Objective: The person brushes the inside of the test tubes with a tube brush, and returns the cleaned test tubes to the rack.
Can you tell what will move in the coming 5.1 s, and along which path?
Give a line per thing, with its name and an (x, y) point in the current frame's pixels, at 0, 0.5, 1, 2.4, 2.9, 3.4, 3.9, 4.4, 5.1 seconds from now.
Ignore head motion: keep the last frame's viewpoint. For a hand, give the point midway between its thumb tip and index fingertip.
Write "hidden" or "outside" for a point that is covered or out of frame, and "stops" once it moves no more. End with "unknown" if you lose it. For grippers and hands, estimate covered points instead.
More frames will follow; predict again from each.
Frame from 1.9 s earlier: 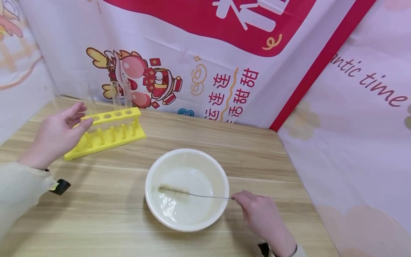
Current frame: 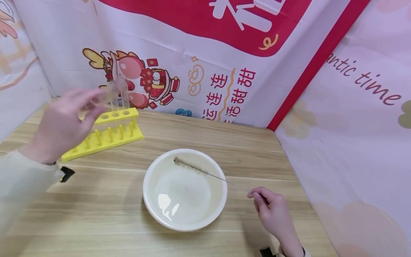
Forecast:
wire-handled tube brush: (212, 175) (216, 174) (212, 181) (202, 185) (197, 182) (191, 180) (183, 179) (172, 181) (168, 178)
clear glass test tube: (88, 102) (118, 149) (126, 158) (134, 165) (137, 166) (144, 167) (149, 169) (160, 177) (155, 175)
left hand: (105, 99) (125, 154) (135, 160) (142, 163) (143, 166) (150, 167) (156, 169) (168, 173) (162, 176)
right hand: (248, 195) (253, 195) (252, 197) (240, 199) (236, 196) (233, 193) (225, 192) (210, 194) (208, 181)

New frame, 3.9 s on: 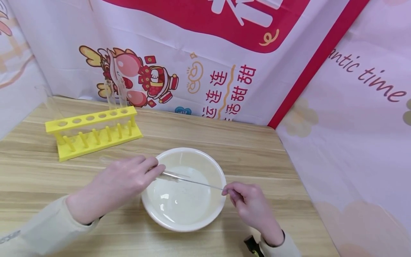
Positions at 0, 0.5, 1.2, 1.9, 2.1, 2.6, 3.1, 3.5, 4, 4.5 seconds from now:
wire-handled tube brush: (181, 179) (170, 182) (165, 178) (166, 177) (166, 178) (168, 179) (171, 179) (178, 178) (184, 179) (190, 179)
clear glass test tube: (146, 169) (157, 177) (152, 176) (153, 175) (153, 175) (153, 174) (152, 174) (150, 172) (149, 171) (147, 168)
left hand: (153, 169) (166, 173) (160, 176) (159, 177) (159, 177) (158, 178) (156, 175) (155, 174) (153, 170) (152, 168)
right hand: (224, 192) (209, 194) (206, 181) (207, 186) (207, 188) (212, 190) (216, 190) (224, 191) (228, 191) (233, 191)

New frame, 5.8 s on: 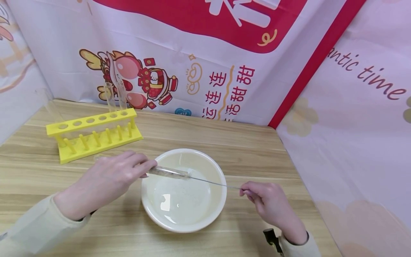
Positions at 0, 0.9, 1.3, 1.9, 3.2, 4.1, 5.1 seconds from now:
wire-handled tube brush: (196, 178) (196, 181) (196, 185) (194, 187) (172, 184) (165, 180) (166, 177)
clear glass test tube: (143, 168) (141, 171) (139, 175) (138, 174) (149, 177) stops
left hand: (147, 167) (143, 171) (144, 175) (143, 175) (156, 179) stops
right hand: (238, 192) (245, 188) (245, 191) (241, 193) (216, 192) (208, 183) (215, 177)

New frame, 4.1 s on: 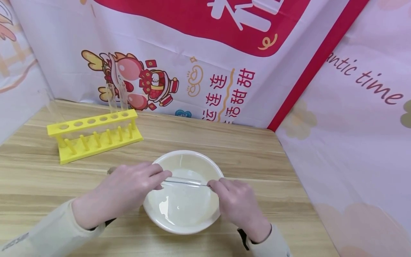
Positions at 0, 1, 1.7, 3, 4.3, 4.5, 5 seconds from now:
wire-handled tube brush: (167, 181) (168, 178) (175, 178) (187, 178) (195, 180) (196, 180) (197, 183)
clear glass test tube: (155, 178) (152, 176) (149, 174) (143, 171) stops
left hand: (162, 181) (160, 181) (157, 178) (148, 172) stops
right hand: (209, 185) (217, 178) (217, 184) (235, 190) (244, 192) (243, 193) (245, 197)

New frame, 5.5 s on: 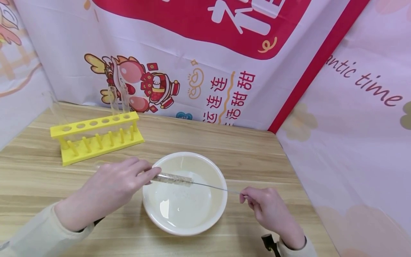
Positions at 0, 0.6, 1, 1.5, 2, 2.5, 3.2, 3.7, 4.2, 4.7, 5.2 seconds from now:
wire-handled tube brush: (198, 183) (196, 184) (187, 188) (178, 186) (168, 184) (164, 180) (166, 184) (172, 185) (180, 185) (186, 185) (193, 184)
clear glass test tube: (145, 174) (143, 172) (150, 177) (152, 177) (155, 179) (152, 176) (153, 179) (151, 178) (149, 177) (147, 176) (145, 175)
left hand: (150, 174) (150, 174) (156, 176) (159, 175) (162, 176) (159, 178) (159, 182) (157, 182) (155, 178) (152, 177) (151, 175)
right hand: (245, 199) (244, 201) (235, 203) (222, 201) (213, 200) (206, 187) (210, 186) (219, 191) (228, 195) (231, 195) (238, 195)

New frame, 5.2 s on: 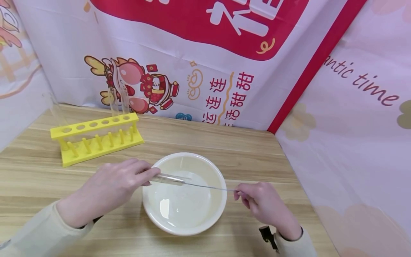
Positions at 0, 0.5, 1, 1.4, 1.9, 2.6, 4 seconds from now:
wire-handled tube brush: (192, 184) (196, 185) (199, 185) (200, 185) (203, 185) (227, 184) (223, 191)
clear glass test tube: (145, 175) (143, 174) (139, 173) (137, 173) (134, 172) (117, 163) (93, 103)
left hand: (150, 175) (149, 174) (147, 176) (146, 176) (144, 175) (127, 167) (98, 105)
right hand: (237, 194) (243, 195) (244, 196) (245, 196) (246, 195) (264, 195) (262, 201)

